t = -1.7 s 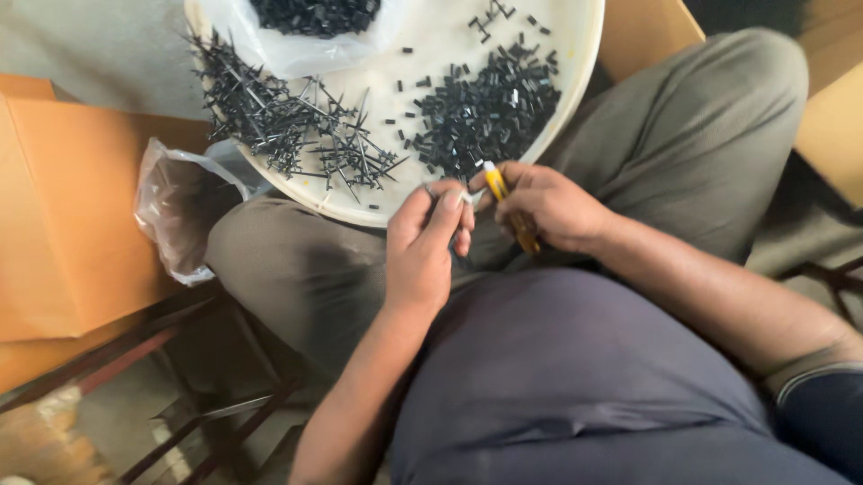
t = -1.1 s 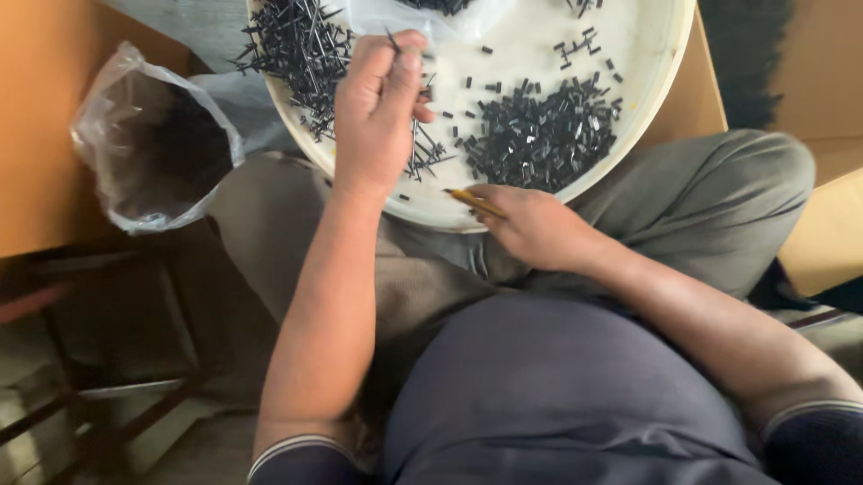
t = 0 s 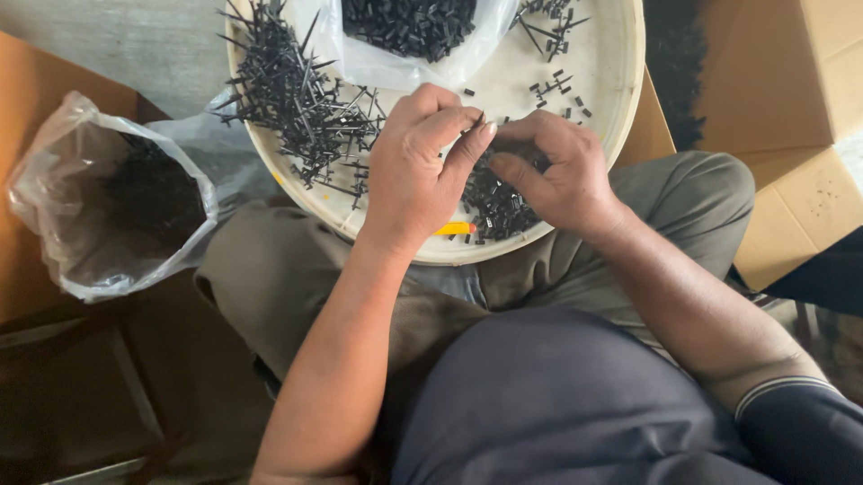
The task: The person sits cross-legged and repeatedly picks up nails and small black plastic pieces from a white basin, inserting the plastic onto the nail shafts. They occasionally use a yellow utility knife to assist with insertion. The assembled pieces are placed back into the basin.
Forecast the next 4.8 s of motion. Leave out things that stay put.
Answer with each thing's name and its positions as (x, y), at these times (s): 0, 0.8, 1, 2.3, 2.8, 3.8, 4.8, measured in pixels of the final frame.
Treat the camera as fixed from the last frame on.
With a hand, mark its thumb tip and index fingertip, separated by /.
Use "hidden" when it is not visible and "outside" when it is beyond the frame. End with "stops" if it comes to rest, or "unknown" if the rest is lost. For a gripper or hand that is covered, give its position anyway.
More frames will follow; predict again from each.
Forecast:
black nail-like plastic stem: (483, 125) (425, 132) hidden hidden hidden hidden hidden
black nail-like plastic stem: (550, 89) (550, 89) (550, 89) (504, 131) (497, 136) (463, 122) (491, 137)
left hand: (492, 130)/(479, 122) (414, 115)/(406, 100) (343, 119)/(314, 84) (511, 149)/(504, 144) (505, 139)/(499, 133) (491, 120)/(470, 139) (506, 137)/(495, 133)
right hand: (495, 165)/(504, 139) (529, 159)/(530, 156) (563, 149)/(566, 134) (522, 134)/(531, 131) (519, 143)/(508, 148) (507, 157)/(501, 141) (530, 136)/(515, 142)

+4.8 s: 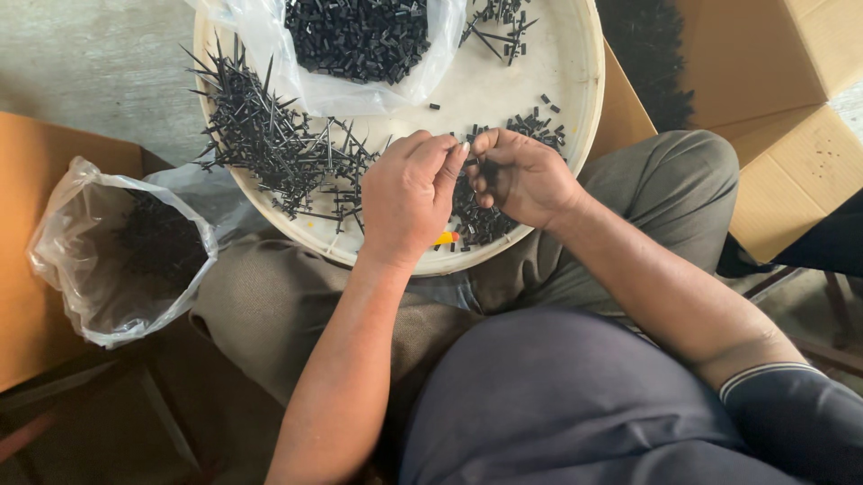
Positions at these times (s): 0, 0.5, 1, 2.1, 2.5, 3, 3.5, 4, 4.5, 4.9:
black nail-like plastic stem: (465, 145) (422, 141) (264, 107) hidden hidden hidden hidden hidden hidden hidden
pile of small black plastic pieces: (492, 195) (492, 195) (492, 195) (492, 195) (492, 195) (492, 195) (492, 195) (492, 195) (522, 183) (536, 195)
left hand: (461, 148)/(452, 145) (430, 133)/(418, 160) (301, 126)/(295, 135) (425, 197)/(417, 168) (381, 184)/(381, 162) (390, 170)/(394, 137) (397, 183)/(401, 144) (416, 182)/(419, 142) (514, 165)/(457, 119) (540, 158)/(483, 109)
right hand: (495, 142)/(482, 150) (466, 182)/(478, 177) (540, 126)/(540, 127) (537, 144)/(525, 153) (542, 150)/(536, 135) (544, 148)/(544, 135) (541, 149)/(540, 136) (539, 153)/(539, 140) (547, 154)/(541, 143) (551, 157)/(543, 150)

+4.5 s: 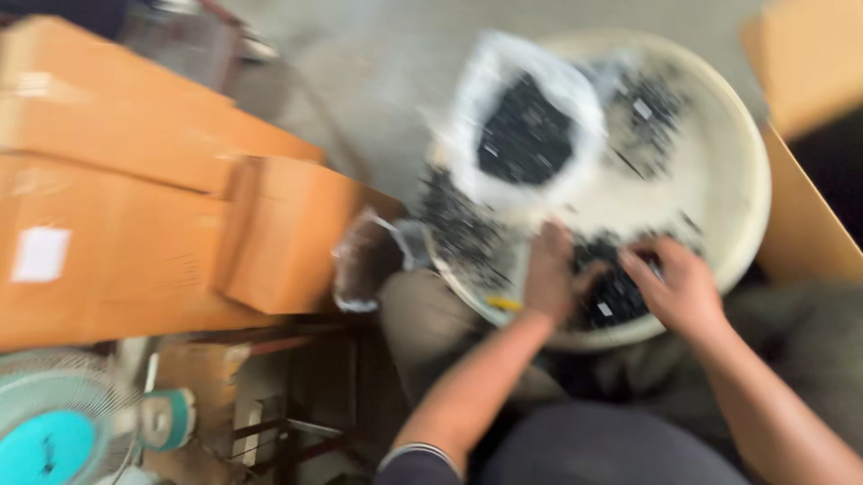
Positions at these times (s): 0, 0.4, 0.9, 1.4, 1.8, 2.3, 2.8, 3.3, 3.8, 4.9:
black nail-like plastic stem: hidden (637, 176) (637, 176) (637, 176) (645, 218) (607, 257) (570, 294) (573, 277) (576, 257) (573, 263)
left hand: (605, 265)/(562, 219) (628, 263)/(584, 215) (600, 280)/(571, 231) (628, 218)/(605, 195) (631, 228)/(619, 226) (582, 281)/(589, 268) (580, 298)/(571, 281) (573, 275)/(571, 277) (577, 263)/(573, 253) (584, 268)/(572, 276)
right hand: (622, 258)/(627, 250) (631, 264)/(632, 257) (650, 252)/(648, 253) (658, 241)/(651, 239) (655, 239)/(650, 233) (631, 239)/(624, 248) (592, 292)/(593, 291) (595, 275)/(593, 267) (631, 257)/(615, 259) (598, 284)/(603, 280)

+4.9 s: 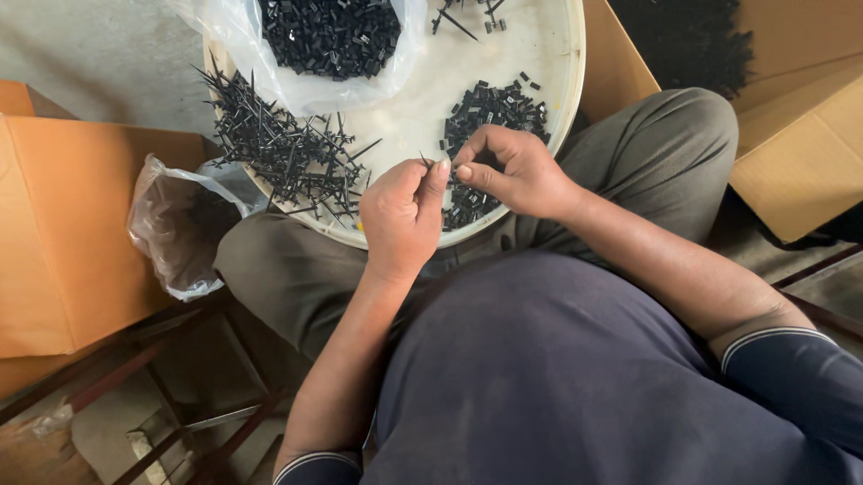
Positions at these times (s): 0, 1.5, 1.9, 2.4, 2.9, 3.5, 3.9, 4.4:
black nail-like plastic stem: (437, 167) (434, 156) (406, 159) hidden hidden hidden hidden hidden
black nail-like plastic stem: (506, 2) (506, 2) (506, 2) (506, 2) (487, 53) (413, 153) (450, 155) (452, 168)
left hand: (448, 163)/(436, 176) (431, 160)/(419, 175) (418, 152)/(419, 183) (352, 145)/(300, 129) (425, 154)/(407, 132) (422, 152)/(421, 154) (439, 166)/(433, 163) (436, 173)/(433, 170)
right hand: (464, 171)/(467, 164) (462, 165)/(469, 176) (451, 190)/(459, 179) outside (503, 37)/(521, 29) (461, 126)/(462, 113) (467, 120)/(480, 127) (467, 161)/(475, 175)

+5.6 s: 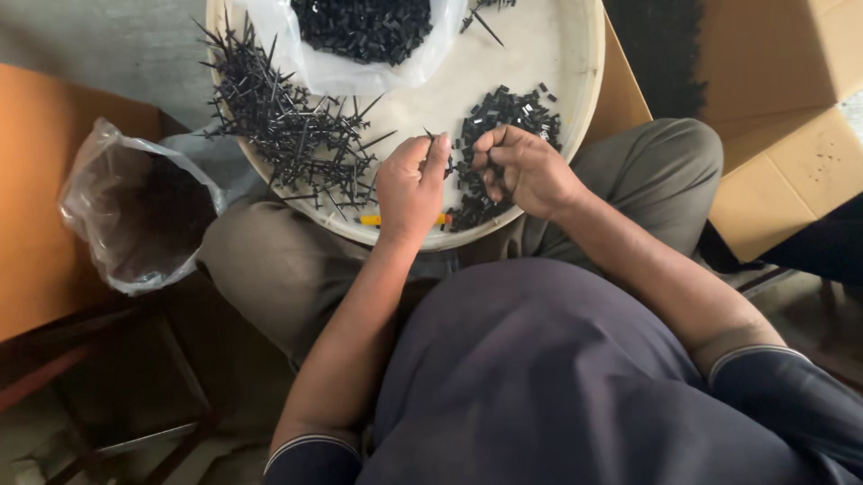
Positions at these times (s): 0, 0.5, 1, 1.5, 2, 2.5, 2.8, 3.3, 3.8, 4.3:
black nail-like plastic stem: (433, 139) (459, 138) (474, 150) hidden hidden hidden hidden hidden hidden hidden
black nail-like plastic stem: (485, 27) (485, 27) (485, 27) (485, 27) (485, 27) (446, 36) (437, 130) (466, 115) (486, 125) (479, 131)
left hand: (446, 144)/(438, 160) (465, 146)/(455, 145) (478, 151)/(467, 149) (459, 154)/(455, 151) (350, 116)/(295, 74) (433, 126)/(420, 90) (441, 146)/(450, 122) (457, 128)/(454, 129) (456, 129)/(451, 121) (465, 141)/(456, 140)
right hand: (497, 153)/(487, 149) (468, 136)/(470, 145) (492, 119)/(488, 136) (463, 162)/(473, 157) (523, 60)/(516, 59) (468, 60)/(483, 54) (469, 143)/(481, 138) (472, 126)/(477, 115) (477, 121)/(469, 130) (458, 151)/(467, 156)

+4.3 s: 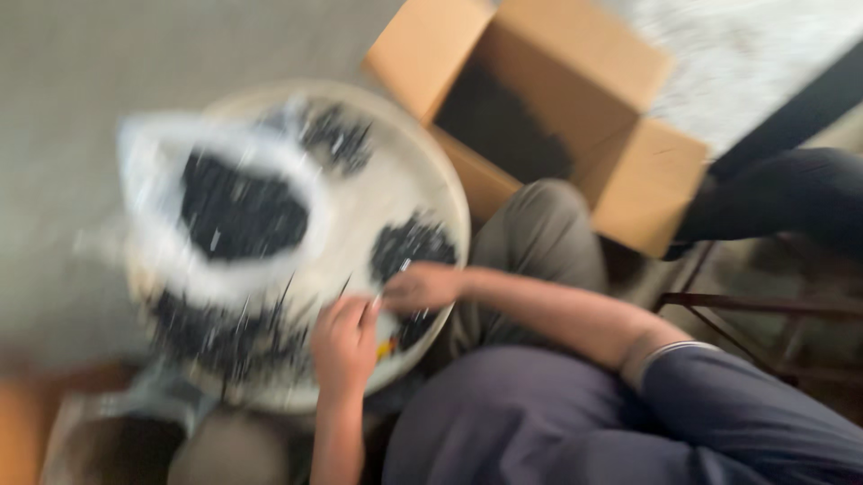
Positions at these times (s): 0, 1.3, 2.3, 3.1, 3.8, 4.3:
black nail-like plastic stem: (376, 299) (350, 300) hidden hidden hidden hidden
black nail-like plastic stem: hidden hidden hidden hidden (396, 180) (385, 295)
left hand: (375, 306)/(370, 307) (366, 297)/(358, 306) (261, 313)/(228, 319) (268, 317)/(203, 329) (329, 302)/(295, 298) (377, 279)/(395, 288)
right hand: (382, 310)/(395, 308) (396, 261)/(399, 270) (428, 227)/(419, 221) (315, 278)/(292, 271) (398, 187)/(393, 171) (415, 309)/(403, 300)

